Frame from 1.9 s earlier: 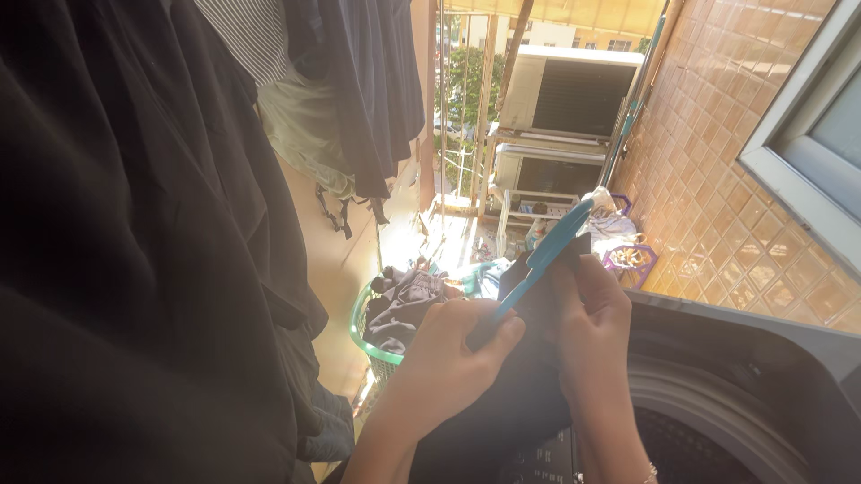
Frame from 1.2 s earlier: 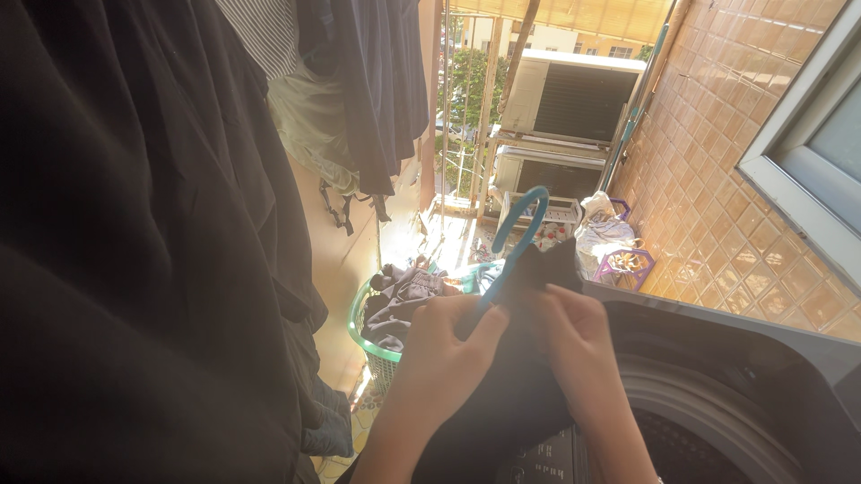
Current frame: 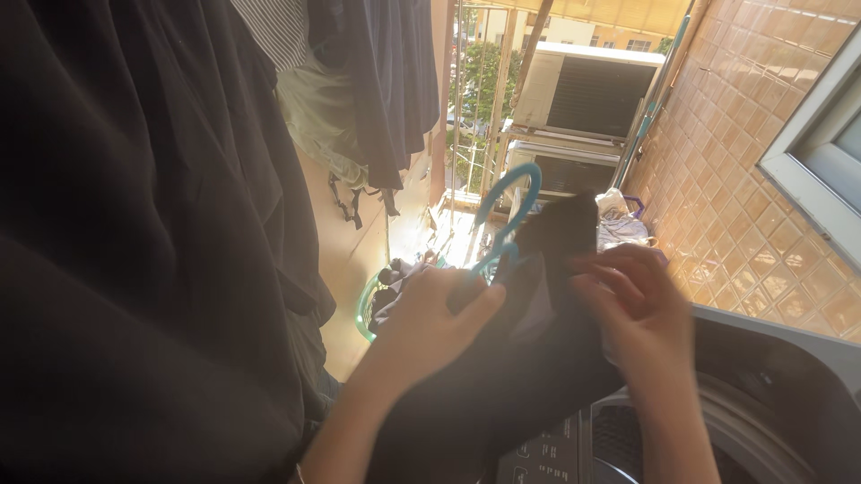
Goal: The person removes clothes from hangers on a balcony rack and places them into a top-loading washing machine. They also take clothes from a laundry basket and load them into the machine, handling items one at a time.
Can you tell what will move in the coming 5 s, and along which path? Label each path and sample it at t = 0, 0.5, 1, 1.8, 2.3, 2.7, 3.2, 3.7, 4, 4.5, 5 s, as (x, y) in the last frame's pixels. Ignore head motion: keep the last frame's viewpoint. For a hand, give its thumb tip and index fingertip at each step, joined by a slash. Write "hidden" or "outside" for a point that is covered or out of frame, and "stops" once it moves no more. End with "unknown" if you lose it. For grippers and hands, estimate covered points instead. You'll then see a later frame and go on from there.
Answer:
blue plastic hanger: (495, 263) (538, 241) (567, 230) (565, 214) (622, 227) (716, 134) (688, 73) (718, 160) (768, 198) outside outside
black shorts with pale pocket lining: (504, 363) (474, 360) (493, 337) (489, 330) (501, 313) (504, 293) (459, 261) (436, 211) (442, 257) stops
left hand: (504, 292)/(482, 311) (433, 235)/(443, 236) (441, 160)/(437, 160) (380, 218)/(379, 207) (386, 141)/(392, 137) (475, 136)/(474, 146) (455, 112)/(463, 125) (474, 97)/(470, 84) (519, 159)/(523, 153) (759, 286)/(768, 285) outside
right hand: (581, 284)/(593, 258) (557, 225)/(554, 230) (599, 233)/(598, 236) (576, 245)/(600, 206) (651, 256)/(643, 240) (747, 141)/(763, 124) (656, 123)/(657, 125) (688, 223)/(688, 215) (752, 244)/(754, 226) outside outside

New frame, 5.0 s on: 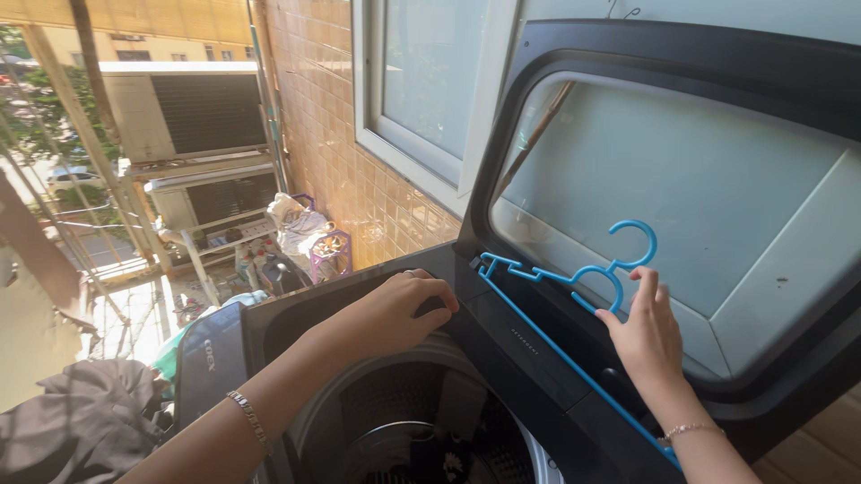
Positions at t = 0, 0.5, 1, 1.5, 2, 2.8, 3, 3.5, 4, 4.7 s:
blue plastic hanger: (589, 312) (602, 287) stops
plain black garment: hidden hidden hidden hidden hidden hidden hidden hidden outside (179, 377)
left hand: (448, 317)/(453, 311) (193, 294)/(172, 241) unknown
right hand: (603, 314)/(633, 284) (393, 254)/(397, 242) outside unknown

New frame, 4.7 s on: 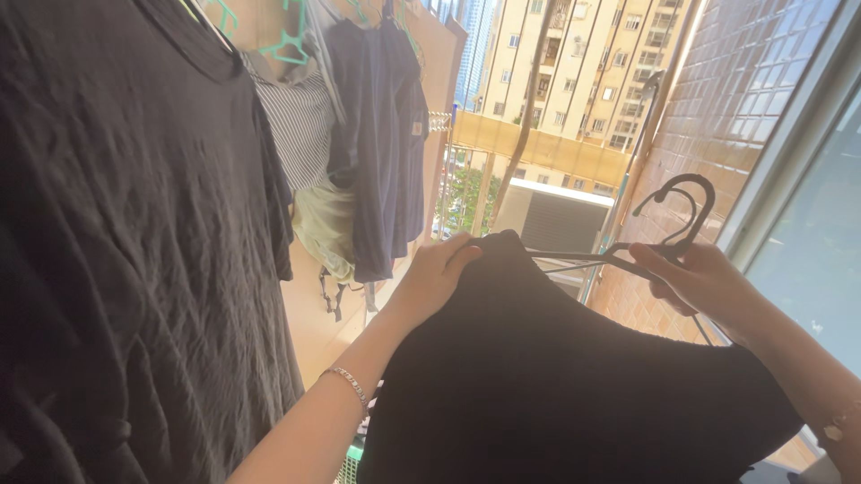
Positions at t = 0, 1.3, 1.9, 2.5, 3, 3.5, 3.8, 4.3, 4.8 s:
plain black garment: (552, 390) (529, 299) (431, 309) (438, 348) hidden hidden hidden hidden hidden
pair of black and green hangers: (646, 269) (606, 229) (619, 259) (647, 349) outside outside outside outside outside
left hand: (474, 251)/(471, 250) (514, 235)/(514, 239) (450, 239)/(444, 249) (517, 287)/(522, 282) (704, 394)/(716, 393) outside outside outside outside
right hand: (633, 248)/(646, 289) (616, 212)/(616, 230) (628, 235)/(620, 254) (641, 305)/(631, 321) outside outside outside outside outside

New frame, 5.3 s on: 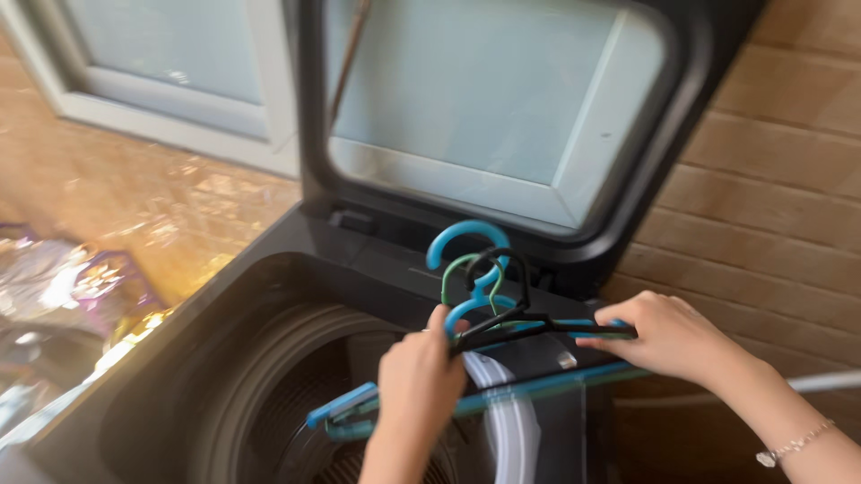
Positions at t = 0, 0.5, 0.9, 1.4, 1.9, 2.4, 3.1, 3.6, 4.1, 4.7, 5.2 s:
blue plastic hanger: (482, 343) (749, 387) outside outside outside outside outside outside outside hidden hidden
pair of black and green hangers: (498, 350) (777, 402) outside outside outside outside outside outside outside hidden hidden
left hand: (455, 347)/(451, 319) (713, 371)/(732, 319) outside outside outside (682, 483)/(677, 482) (668, 483)/(663, 483) outside (684, 444)/(693, 443) (555, 352)/(566, 319) outside
right hand: (577, 344)/(597, 335) outside outside outside outside outside outside outside outside/(777, 481) (672, 366)/(643, 332) (299, 366)/(269, 347)

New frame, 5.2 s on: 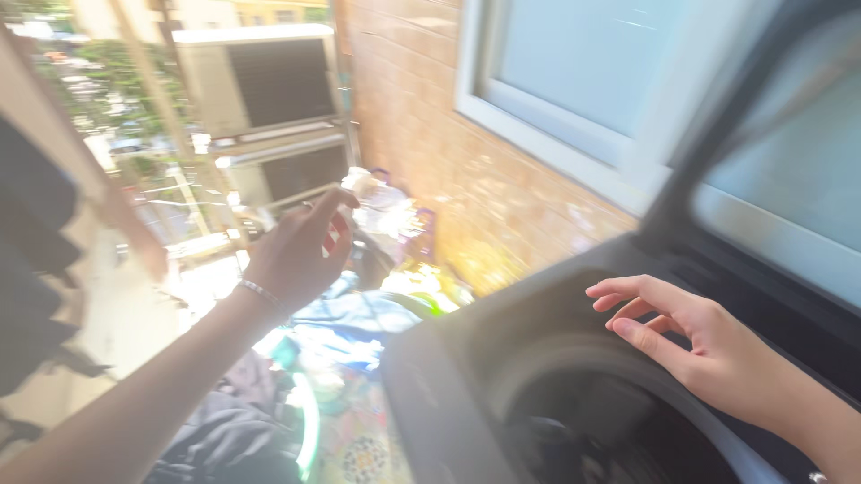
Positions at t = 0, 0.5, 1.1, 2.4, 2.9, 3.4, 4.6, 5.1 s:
blue denim jeans: (350, 312) (350, 312) (350, 312) (364, 239) (317, 92) (342, 99) (471, 337) (465, 334)
left hand: (345, 237)/(352, 211) (221, 241)/(217, 214) (229, 221)/(228, 215) (250, 245)/(251, 240) (291, 193)/(294, 185) (363, 111)/(368, 94) (466, 319)/(518, 273) (469, 285)/(485, 281)
right hand: (622, 324)/(597, 294) (448, 260)/(438, 249) (342, 230)/(340, 235) (401, 227)/(396, 217) (358, 65)/(364, 40) (418, 13)/outside (562, 413)/(599, 369) (479, 316)/(496, 300)

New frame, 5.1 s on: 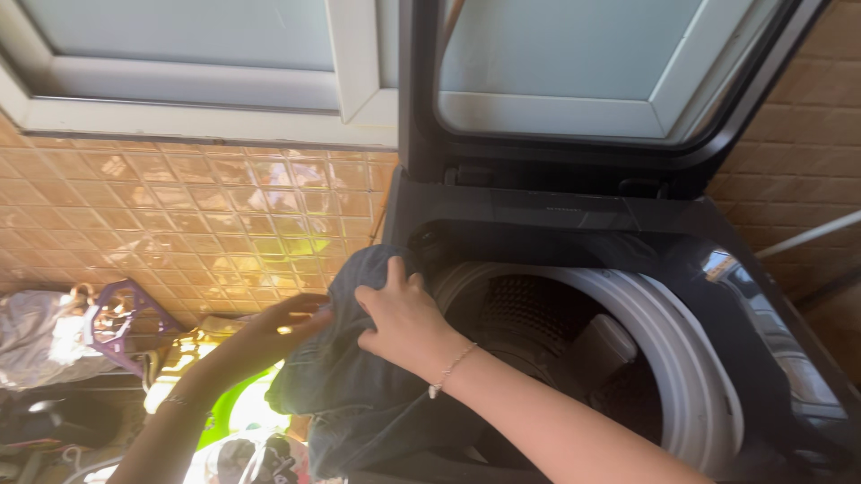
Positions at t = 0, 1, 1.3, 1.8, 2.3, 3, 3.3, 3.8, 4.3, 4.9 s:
blue denim jeans: (370, 370) (538, 410) hidden hidden hidden hidden hidden hidden hidden hidden
bundle of white and black clothes: (144, 479) (144, 479) (144, 479) (144, 479) (179, 482) (174, 454) (99, 416) outside (416, 118) (619, 271)
light blue shirt: outside outside outside outside outside outside outside outside (251, 396) (443, 307)
left hand: (327, 321)/(327, 298) (335, 324)/(329, 262) (219, 367)/(212, 318) outside outside outside outside outside (268, 264)/(210, 132) (479, 304)/(500, 267)
right hand: (370, 339)/(370, 307) (556, 296)/(546, 283) (380, 355)/(358, 342) (144, 423)/(146, 420) (214, 475)/(177, 437) (198, 428)/(179, 416) (128, 381)/(109, 357) (17, 211)/(7, 205) (529, 1)/(504, 11) (675, 203)/(654, 216)

